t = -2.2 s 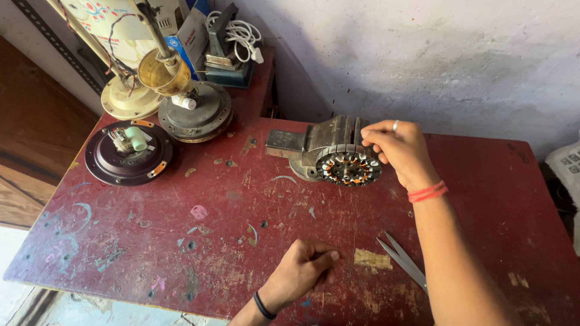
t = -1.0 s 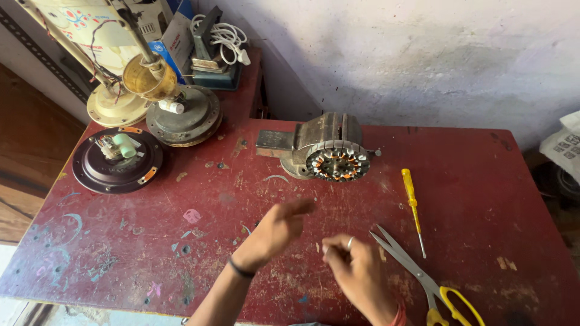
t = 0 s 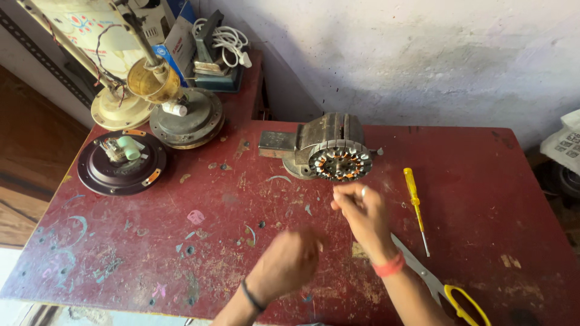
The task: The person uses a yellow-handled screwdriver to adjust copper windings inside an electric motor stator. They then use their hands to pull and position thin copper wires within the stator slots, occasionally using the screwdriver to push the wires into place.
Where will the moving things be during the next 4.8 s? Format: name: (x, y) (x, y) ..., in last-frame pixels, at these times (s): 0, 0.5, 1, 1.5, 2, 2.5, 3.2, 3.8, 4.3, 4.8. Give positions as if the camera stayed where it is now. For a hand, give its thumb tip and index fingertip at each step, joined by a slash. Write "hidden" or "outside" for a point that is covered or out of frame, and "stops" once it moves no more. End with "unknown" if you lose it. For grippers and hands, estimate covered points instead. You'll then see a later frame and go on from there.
thin copper wire: (332, 210) (349, 228) (350, 229) (356, 206) (344, 179) (343, 182) (343, 184) (340, 186) (339, 185) (336, 194)
left hand: (310, 251)/(323, 249) (322, 182)/(331, 157) (330, 182)/(338, 159) (334, 176)/(336, 168) (330, 166)/(343, 169) (324, 161)/(338, 161) (329, 164)/(341, 162) (325, 169)/(337, 174) (327, 167)/(336, 176) (328, 194)/(333, 201)
right hand: (338, 197)/(334, 194) (352, 256)/(348, 250) (338, 261)/(335, 257) (373, 208)/(366, 207) (344, 130)/(344, 130) (337, 129)/(338, 125) (337, 129)/(339, 125) (336, 133)/(338, 129) (336, 133)/(339, 129) (336, 138)/(337, 135)

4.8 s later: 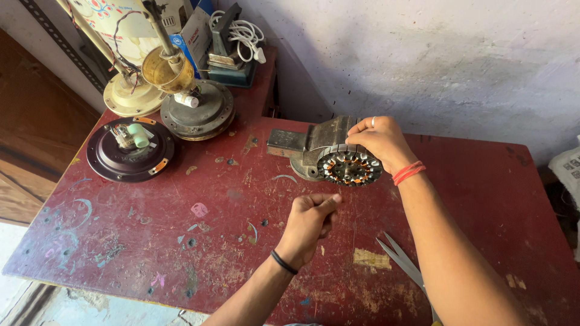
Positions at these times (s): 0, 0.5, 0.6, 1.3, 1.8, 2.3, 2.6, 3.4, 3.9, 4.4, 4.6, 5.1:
thin copper wire: (345, 197) (351, 204) (353, 207) (353, 221) (346, 205) (358, 226) (360, 193) (349, 188) (349, 187) (348, 187) (348, 192) (352, 204)
left hand: (338, 198)/(343, 205) (334, 225)/(342, 226) (335, 231)/(344, 233) (340, 255)/(349, 248) (321, 214)/(335, 197) (350, 180)/(351, 171) (343, 167)/(350, 168) (342, 165)/(349, 168) (338, 167)/(341, 172) (340, 184)/(341, 181) (342, 195)/(346, 194) (342, 228)/(347, 226)
right hand: (350, 140)/(350, 137) (380, 151)/(381, 147) (378, 162)/(378, 159) (348, 172)/(347, 170) (350, 215)/(348, 214) (368, 221)/(363, 217) (369, 147)/(369, 142) (352, 133)/(353, 129) (352, 137)/(353, 133) (352, 137)/(353, 136) (352, 138)/(352, 137) (383, 151)/(383, 147)

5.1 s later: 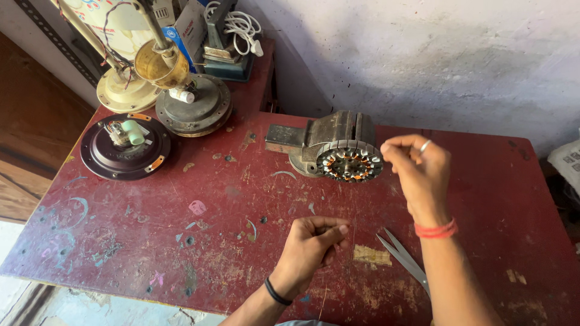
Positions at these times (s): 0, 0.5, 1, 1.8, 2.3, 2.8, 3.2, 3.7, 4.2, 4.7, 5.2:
thin copper wire: (353, 204) (355, 221) (338, 231) (364, 213) hidden hidden hidden (347, 236) (360, 206) (348, 192) (347, 189)
left hand: (343, 229)/(349, 226) (347, 254)/(354, 252) (326, 242)/(334, 234) (355, 159)/(356, 133) (352, 159)/(356, 134) (351, 160)/(355, 137) (350, 159)/(353, 140) (349, 166)/(356, 148) (352, 168)/(353, 158) (347, 160)/(346, 155) (348, 157)/(346, 155)
right hand: (385, 149)/(385, 145) (353, 185)/(349, 182) (344, 233)/(341, 230) (427, 238)/(434, 234) (416, 222)/(428, 217) (357, 163)/(355, 164) (339, 231)/(338, 232) (325, 288)/(324, 290) (370, 190)/(366, 192) (359, 133)/(363, 132) (355, 135)/(355, 136)

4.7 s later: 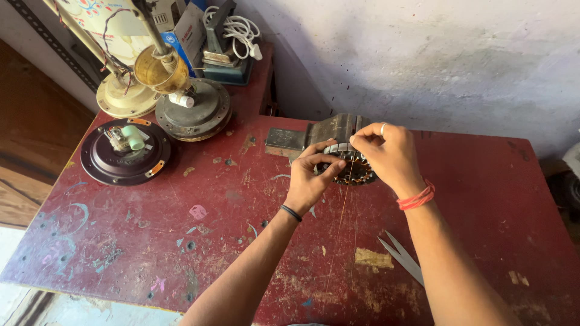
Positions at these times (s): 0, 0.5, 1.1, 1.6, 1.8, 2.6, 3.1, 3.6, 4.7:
thin copper wire: (345, 197) (344, 194) (348, 196) (350, 195) (351, 194) (348, 204) (348, 217) (353, 222) (384, 206)
left hand: (344, 165)/(343, 161) (345, 163)/(343, 160) (341, 157)/(338, 157) (341, 157)/(341, 143) (340, 158)/(346, 144) (340, 165)/(343, 147) (340, 165)/(343, 148) (347, 166)/(343, 149) (335, 161)/(334, 138)
right hand: (355, 139)/(359, 138) (351, 140)/(352, 141) (347, 138)/(346, 142) (351, 136)/(348, 140) (356, 134)/(353, 129) (347, 176)/(352, 173) (353, 182)/(351, 179) (351, 210)/(349, 209) (416, 234)/(417, 230)

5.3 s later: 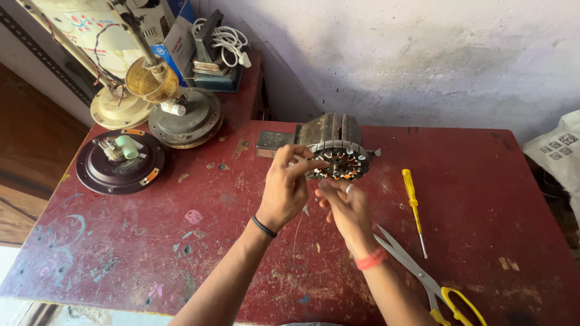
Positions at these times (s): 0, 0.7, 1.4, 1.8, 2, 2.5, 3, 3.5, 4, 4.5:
thin copper wire: (302, 217) (345, 199) (332, 205) (331, 204) (336, 198) (340, 190) (341, 192) (343, 197) (336, 220) (337, 223)
left hand: (299, 175)/(324, 163) (328, 164)/(326, 161) (327, 151)/(326, 158) (327, 153)/(330, 160) (333, 156)/(332, 162) (340, 180)/(343, 184) (338, 199)/(342, 204) (336, 212)/(343, 211) (328, 257)/(335, 258) (299, 207)/(301, 180)
right hand: (325, 187)/(321, 187) (343, 175)/(342, 174) (335, 132)/(340, 133) (334, 134)/(336, 137) (334, 134)/(335, 136) (338, 135)/(339, 140) (339, 132)/(340, 133) (376, 148)/(376, 150) (337, 186)/(334, 184) (331, 272)/(330, 266)

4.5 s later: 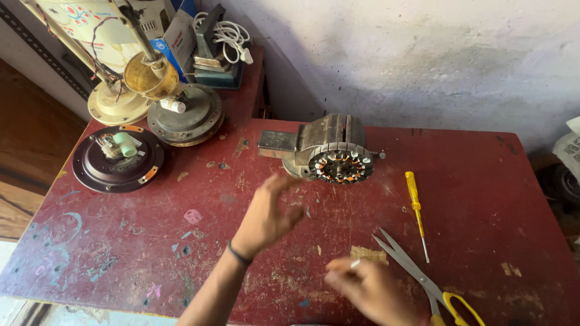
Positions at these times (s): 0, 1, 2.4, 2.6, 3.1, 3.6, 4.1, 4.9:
yellow-handled screwdriver: (418, 212) (449, 170) (418, 172) (414, 204) (367, 209) (352, 210) (351, 208) (350, 205)
left hand: (300, 210)/(302, 182) (337, 161)/(342, 139) (339, 161)/(341, 140) (340, 162)/(341, 143) (342, 162)/(344, 142) (340, 159)/(342, 139) (341, 160)/(339, 140) (338, 160)/(338, 144)
right hand: (332, 277)/(330, 270) (393, 194)/(396, 187) (363, 163)/(366, 157) (368, 177)/(371, 171) (347, 169)/(351, 168) (341, 170)/(344, 167) (340, 167)/(344, 167) (340, 165)/(342, 165)

